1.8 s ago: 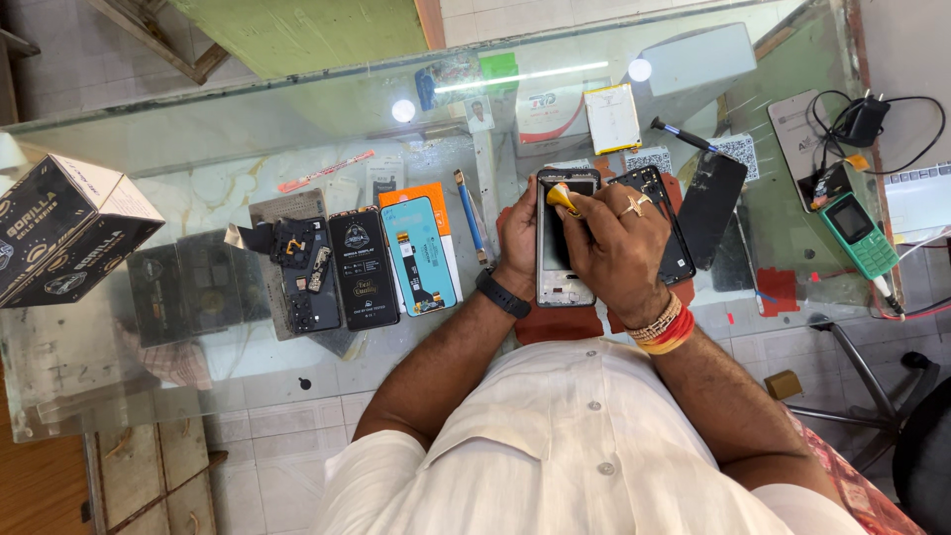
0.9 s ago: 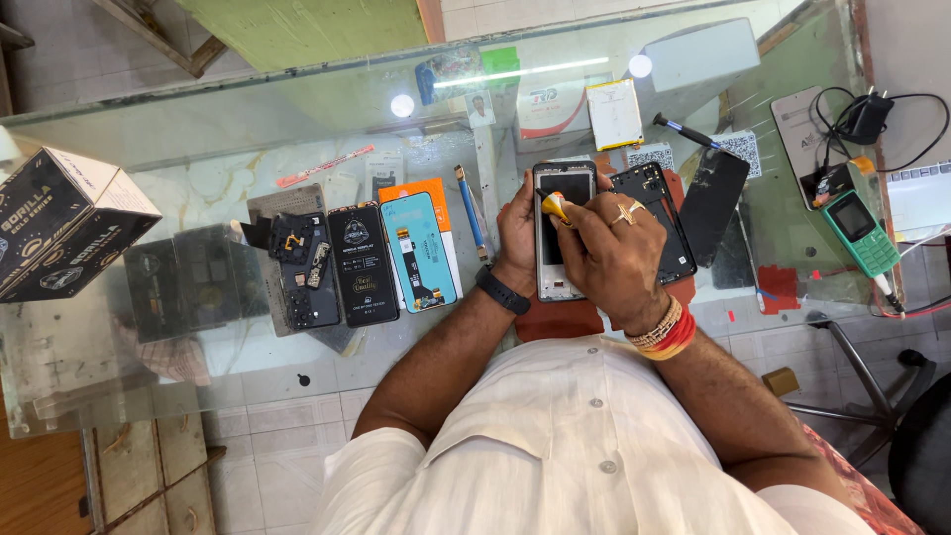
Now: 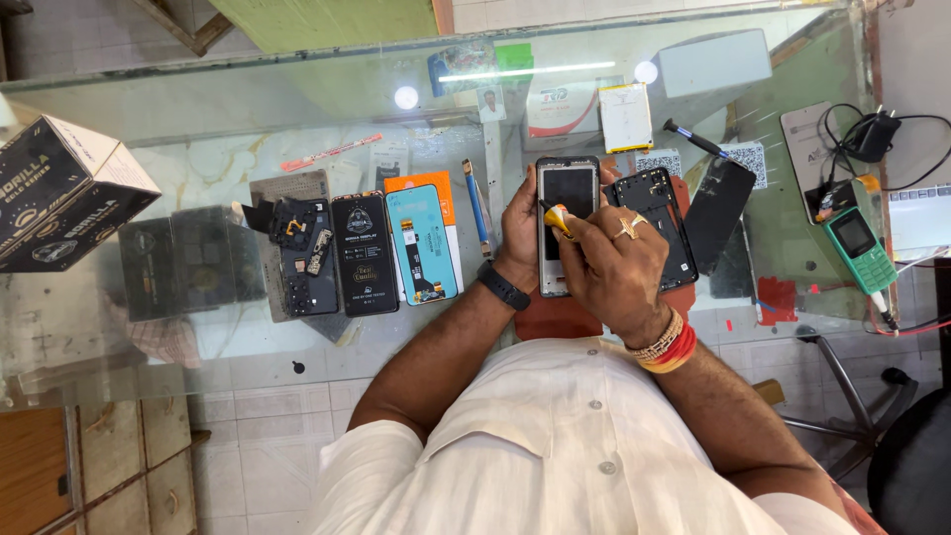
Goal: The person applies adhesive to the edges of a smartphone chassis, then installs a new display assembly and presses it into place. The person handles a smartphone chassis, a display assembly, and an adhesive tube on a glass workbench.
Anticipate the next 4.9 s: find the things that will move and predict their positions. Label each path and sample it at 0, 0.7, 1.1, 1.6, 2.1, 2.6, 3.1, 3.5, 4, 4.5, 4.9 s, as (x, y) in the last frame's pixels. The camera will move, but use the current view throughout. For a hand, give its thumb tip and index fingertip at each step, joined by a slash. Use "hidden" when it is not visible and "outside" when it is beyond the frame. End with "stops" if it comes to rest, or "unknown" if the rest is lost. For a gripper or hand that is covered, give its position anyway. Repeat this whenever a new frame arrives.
yellow adhesive tube with black nozzle: (562, 221) (560, 233) (558, 239) (556, 243) (559, 234) (559, 236) (558, 243) (559, 244) (557, 247) (556, 254) (555, 258)
right hand: (559, 229)/(564, 216) (558, 241)/(561, 227) (556, 249)/(559, 236) (559, 251)/(560, 240) (560, 243)/(565, 231) (559, 245)/(565, 234) (557, 252)/(563, 239) (558, 250)/(564, 240) (558, 256)/(562, 245) (556, 259)/(559, 249) (555, 265)/(556, 254)

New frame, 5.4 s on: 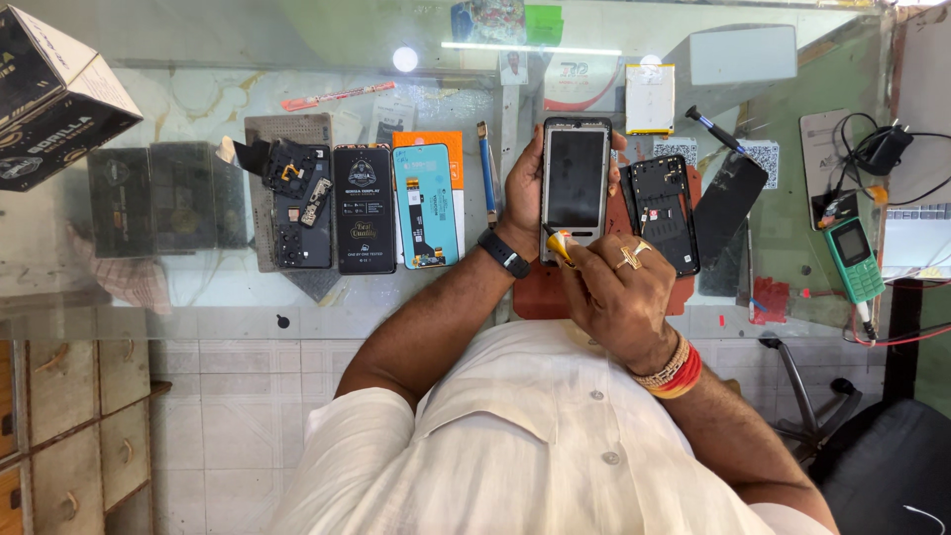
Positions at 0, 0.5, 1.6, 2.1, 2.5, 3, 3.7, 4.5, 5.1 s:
yellow adhesive tube with black nozzle: (563, 248) (564, 254) (562, 274) stops
left hand: (535, 123)/(607, 130) (535, 117)/(606, 123) (543, 116)/(609, 121) (563, 116)/(625, 133) (573, 114)/(636, 131) (576, 114)/(639, 134) (581, 119)/(641, 142) (579, 123)/(640, 151) (581, 124)/(638, 152)
right hand: (566, 256)/(569, 243) (564, 261)/(567, 251) (563, 278)/(565, 270) (564, 278)/(560, 271) (572, 275)/(567, 268) (565, 277)/(562, 270) (570, 281)/(567, 274) stops

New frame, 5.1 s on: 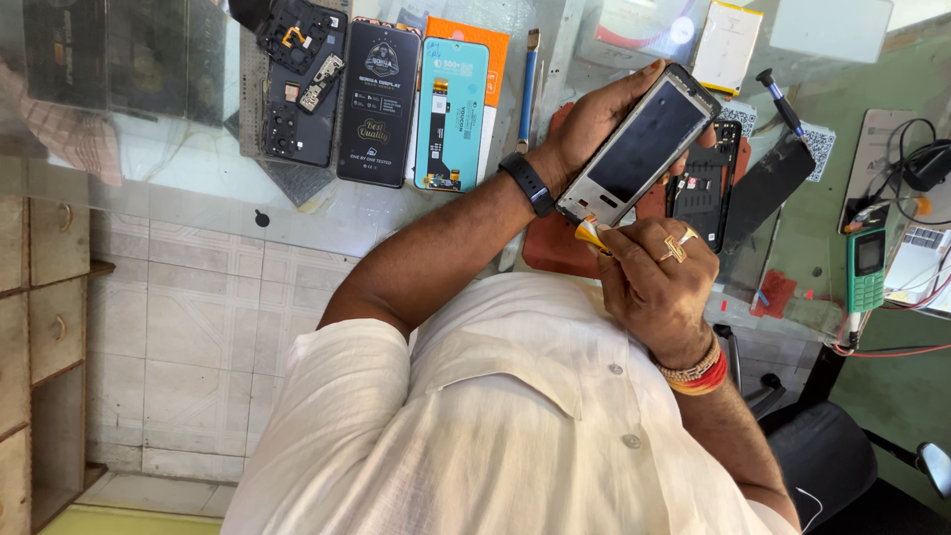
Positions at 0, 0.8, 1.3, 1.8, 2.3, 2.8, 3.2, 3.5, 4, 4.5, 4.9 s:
yellow adhesive tube with black nozzle: (591, 236) (596, 241) (600, 244) (603, 247) (607, 249) (609, 251) (610, 251) (612, 254) stops
right hand: (601, 243)/(602, 232) (605, 249)/(606, 238) (609, 249)/(611, 239) (613, 252)/(610, 240) (614, 253)/(615, 242) (616, 254)/(618, 245) (621, 261)/(620, 250) (619, 259)/(621, 250) (622, 259)/(622, 253) stops

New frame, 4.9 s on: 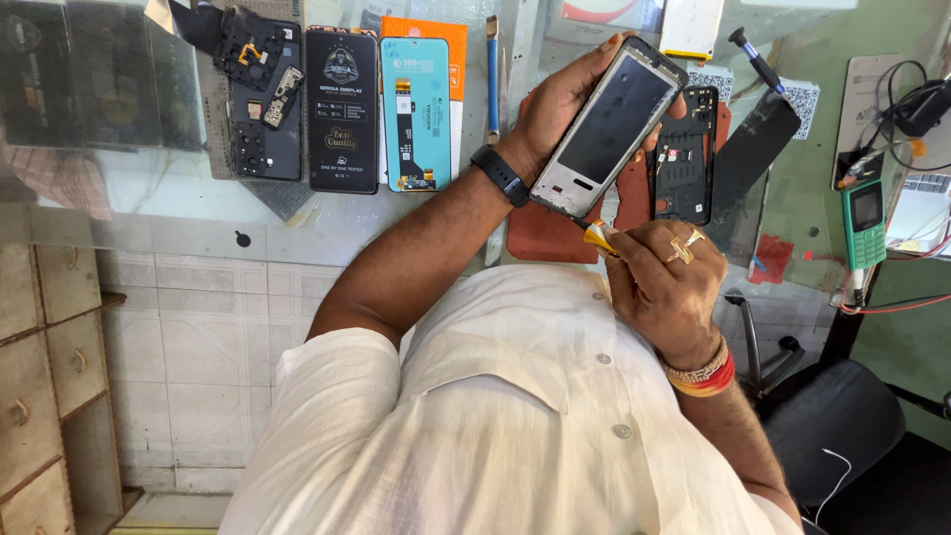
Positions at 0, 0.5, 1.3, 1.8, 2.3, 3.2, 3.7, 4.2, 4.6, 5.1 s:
silver smartphone chassis with black panel: (608, 128) (607, 127) (607, 126) (608, 123) (593, 118) (579, 105) (576, 117) stops
yellow adhesive tube with black nozzle: (600, 239) (604, 240) (608, 239) (614, 237) (634, 223) (690, 82) (650, 61) stops
left hand: (605, 38)/(671, 78) (604, 39)/(669, 79) (601, 36)/(666, 80) (600, 32)/(667, 78) (581, 26)/(643, 50) (523, 35)/(574, 20) (524, 53)/(560, 39) (528, 57)/(562, 47) stops
right hand: (610, 243)/(609, 236) (611, 244)/(611, 236) (616, 246)/(616, 236) (621, 241)/(622, 233) (641, 230)/(640, 218) (677, 98)/(702, 84) (642, 77)/(666, 54) (634, 77)/(656, 53) (635, 77)/(656, 52) (644, 75)/(661, 51)

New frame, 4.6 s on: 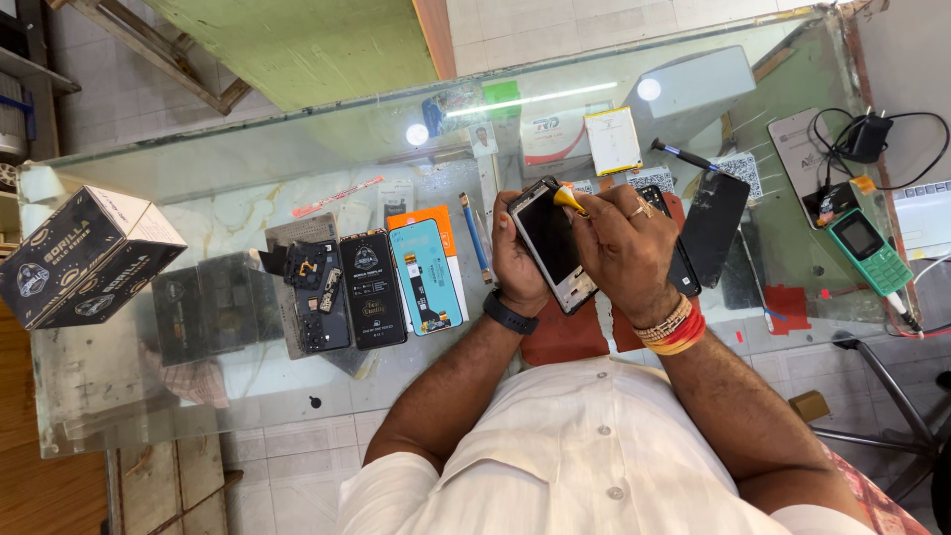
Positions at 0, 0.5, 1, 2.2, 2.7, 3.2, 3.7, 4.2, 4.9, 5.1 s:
yellow adhesive tube with black nozzle: (571, 199) (573, 199) (574, 198) (570, 201) (570, 205) (568, 202) (570, 208) (572, 215) (577, 226) (578, 229)
right hand: (574, 211)/(579, 194) (580, 209)/(582, 193) (576, 209)/(583, 193) (572, 211)/(578, 200) (571, 217)/(579, 203) (572, 214)/(577, 201) (573, 220)/(577, 205) (573, 224)/(577, 212) (577, 235)/(583, 225) (576, 236)/(583, 226)

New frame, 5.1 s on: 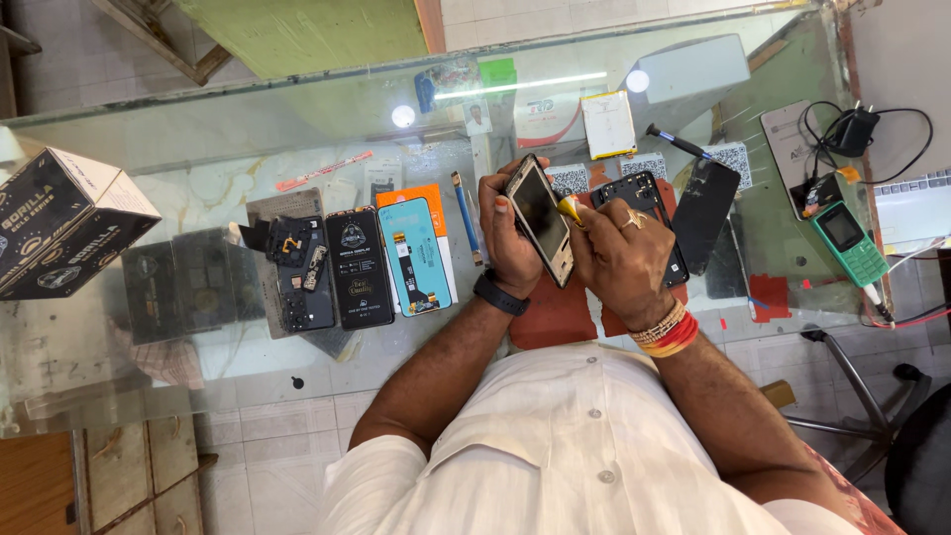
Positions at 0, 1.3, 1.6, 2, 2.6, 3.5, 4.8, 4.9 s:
silver smartphone chassis with black panel: (541, 220) (542, 219) (541, 217) (541, 217) (539, 216) (541, 216) (531, 214) (517, 213)
yellow adhesive tube with black nozzle: (572, 211) (585, 234) (587, 238) (590, 242) (593, 249) (600, 259) (623, 276) (684, 266)
left hand: (498, 197)/(522, 181) (497, 199)/(521, 179) (496, 200)/(520, 180) (494, 199)/(519, 177) (492, 199)/(517, 178) (494, 201)/(520, 182) (479, 207)/(501, 171) (449, 203)/(482, 153)
right hand: (570, 218)/(578, 209) (585, 241)/(591, 233) (586, 245)/(593, 236) (589, 251)/(596, 243) (594, 256)/(600, 250) (597, 265)/(605, 257) (627, 283)/(630, 274) (682, 277)/(691, 264)

